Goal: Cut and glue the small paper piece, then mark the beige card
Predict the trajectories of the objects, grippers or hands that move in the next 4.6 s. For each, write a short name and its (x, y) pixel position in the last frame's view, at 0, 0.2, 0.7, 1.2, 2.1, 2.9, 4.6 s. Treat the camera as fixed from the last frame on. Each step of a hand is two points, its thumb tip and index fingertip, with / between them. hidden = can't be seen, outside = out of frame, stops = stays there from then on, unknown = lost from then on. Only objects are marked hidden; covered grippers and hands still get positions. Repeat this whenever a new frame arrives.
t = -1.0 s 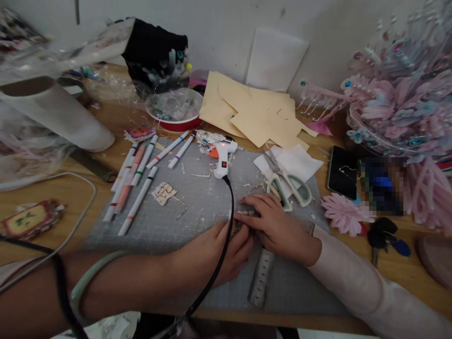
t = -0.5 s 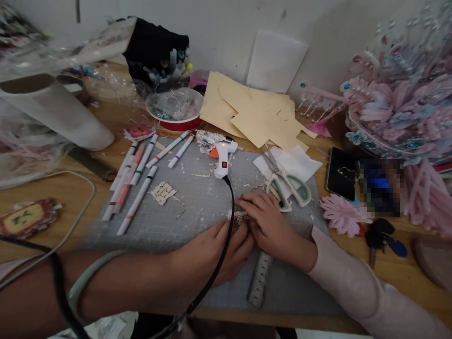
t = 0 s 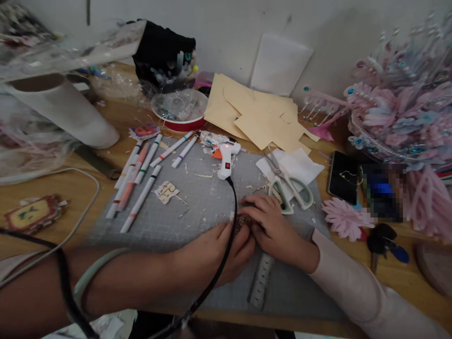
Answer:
white hot glue gun: (227, 156) (227, 156) (227, 156) (227, 156) (227, 156) (227, 156) (315, 207)
beige card with black scale pattern: (243, 222) (243, 224) (241, 225) (242, 222) (250, 227) (253, 233) (252, 227)
left hand: (243, 257)/(251, 239) (242, 257)/(251, 242) (242, 256)/(252, 238) (237, 252)/(263, 245) (238, 250)/(252, 242) (246, 251)/(256, 224) (245, 241)/(253, 223)
right hand: (252, 222)/(235, 217) (254, 222)/(235, 220) (252, 224)/(235, 221) (247, 223)/(233, 216) (259, 222)/(249, 218) (239, 184)/(252, 200) (311, 243)/(302, 233)

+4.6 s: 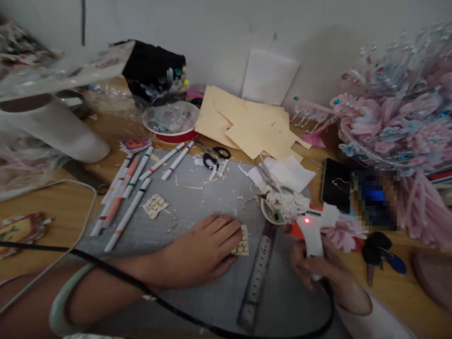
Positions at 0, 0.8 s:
white hot glue gun: (305, 218) (294, 264)
right hand: (299, 258)/(292, 247) (298, 296)/(280, 271)

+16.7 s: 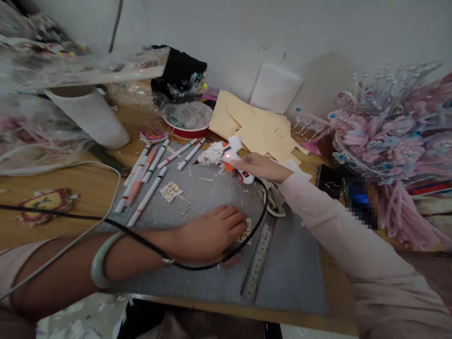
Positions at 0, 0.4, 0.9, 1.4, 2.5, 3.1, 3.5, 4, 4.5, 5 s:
white hot glue gun: (228, 155) (216, 154) (228, 161) stops
beige card with black scale pattern: (246, 232) (245, 235) (247, 231) (250, 240) (243, 240) (241, 246) (239, 247) (239, 248) (240, 249) (238, 244)
left hand: (241, 253)/(247, 231) (246, 255)/(249, 231) (241, 229)/(261, 204) (249, 242)/(258, 194) (253, 228)/(249, 236) (252, 236)/(245, 244) (250, 237)/(243, 246) (250, 238)/(242, 246) (249, 240)/(242, 247) (252, 232)/(243, 241)
right hand: (229, 164)/(234, 180) (219, 157)/(231, 165) (269, 221)/(266, 221) (275, 219)/(267, 221) (254, 227)/(251, 232) (253, 236)/(250, 237) stops

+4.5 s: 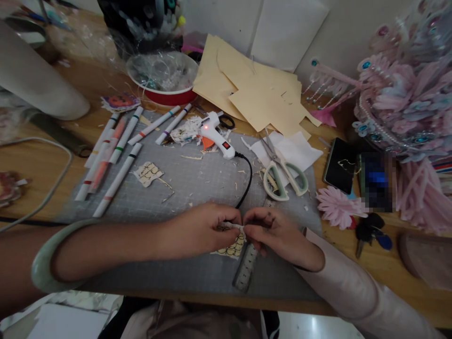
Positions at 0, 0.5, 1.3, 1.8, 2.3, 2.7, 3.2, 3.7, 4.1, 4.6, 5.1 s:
beige card with black scale pattern: (230, 243) (228, 238) (229, 239) (229, 238) stops
left hand: (241, 233)/(233, 240) (245, 224)/(235, 233) (245, 227)/(234, 235) (243, 227)/(233, 236) (242, 224)/(232, 232) (243, 223)/(234, 232) (246, 231)/(236, 232) stops

